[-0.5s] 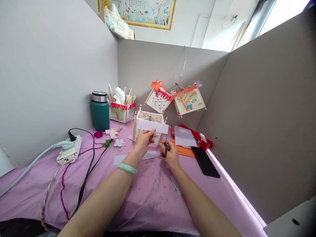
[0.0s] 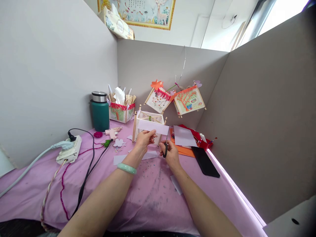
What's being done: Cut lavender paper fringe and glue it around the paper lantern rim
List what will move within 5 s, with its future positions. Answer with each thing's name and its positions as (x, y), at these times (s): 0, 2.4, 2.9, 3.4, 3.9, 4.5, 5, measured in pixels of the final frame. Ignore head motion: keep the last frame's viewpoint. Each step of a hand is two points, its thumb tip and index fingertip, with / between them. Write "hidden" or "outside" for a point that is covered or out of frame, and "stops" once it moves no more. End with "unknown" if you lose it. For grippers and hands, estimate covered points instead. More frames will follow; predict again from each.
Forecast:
lavender paper strip: (153, 127) (150, 125) (150, 124) (150, 124) (160, 130) (164, 133) (163, 135)
black-handled scissors: (166, 145) hidden hidden (168, 145) (174, 141) (179, 141) (177, 141)
left hand: (157, 130)/(153, 133) (153, 127)/(149, 131) (153, 127)/(149, 131) (152, 127)/(149, 130) (163, 132)/(159, 137) (157, 130)/(154, 134) (159, 132)/(156, 135)

